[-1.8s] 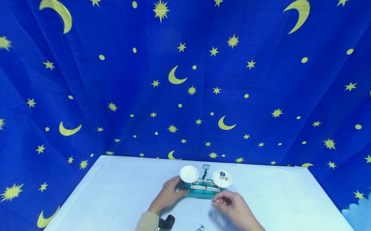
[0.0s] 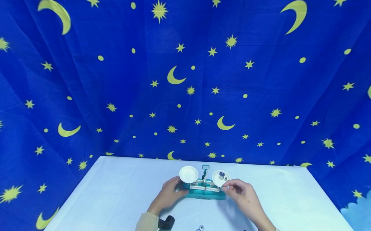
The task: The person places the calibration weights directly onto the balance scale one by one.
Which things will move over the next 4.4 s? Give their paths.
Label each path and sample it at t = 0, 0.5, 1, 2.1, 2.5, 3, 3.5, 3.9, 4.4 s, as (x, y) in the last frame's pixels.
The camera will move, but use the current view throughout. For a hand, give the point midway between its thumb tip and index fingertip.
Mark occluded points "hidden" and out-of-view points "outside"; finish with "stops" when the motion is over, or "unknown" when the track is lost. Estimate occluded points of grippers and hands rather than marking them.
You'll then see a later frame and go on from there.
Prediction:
small steel calibration weight: (222, 189) (224, 185) (225, 184) stops
right hand: (222, 188) (223, 184) (224, 182) (224, 182) (224, 181) (225, 182) (224, 190) (220, 197) (213, 204)

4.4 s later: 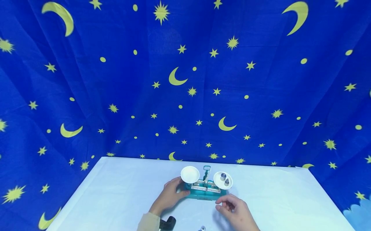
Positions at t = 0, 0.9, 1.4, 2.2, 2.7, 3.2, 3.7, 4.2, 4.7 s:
right hand: (214, 205) (205, 218) (203, 222) (203, 227) (202, 227) (201, 227) (202, 227) (203, 225) (203, 222)

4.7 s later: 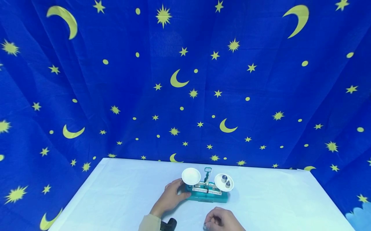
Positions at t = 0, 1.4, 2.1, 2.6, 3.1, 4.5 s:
small steel calibration weight: (205, 227) (210, 212) (211, 205) (212, 202) (214, 199) (222, 186)
right hand: (204, 224) (208, 211) (209, 203) (210, 200) (213, 197) (221, 184)

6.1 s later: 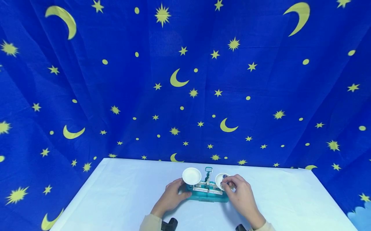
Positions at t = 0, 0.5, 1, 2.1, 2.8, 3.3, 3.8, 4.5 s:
right hand: (222, 184) (223, 185) (222, 192) (208, 216) outside stops

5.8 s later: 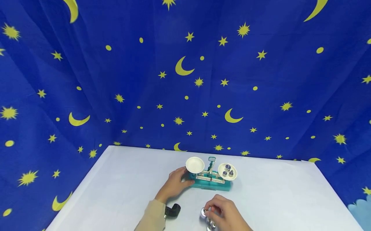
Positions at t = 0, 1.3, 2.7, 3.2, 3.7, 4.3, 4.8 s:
large steel calibration weight: (205, 213) (200, 176) (191, 160) stops
right hand: (202, 213) (199, 176) (191, 156) (190, 157) (192, 159) (199, 167) (205, 180)

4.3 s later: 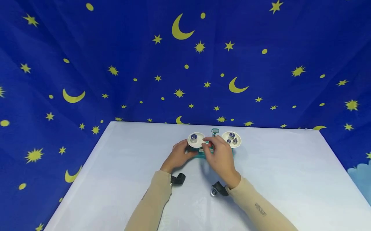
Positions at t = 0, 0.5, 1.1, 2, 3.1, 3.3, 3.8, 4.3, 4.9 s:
right hand: (202, 143) (209, 155) (212, 170) (214, 190) (212, 193) (213, 193) (211, 193) (211, 193) (211, 189)

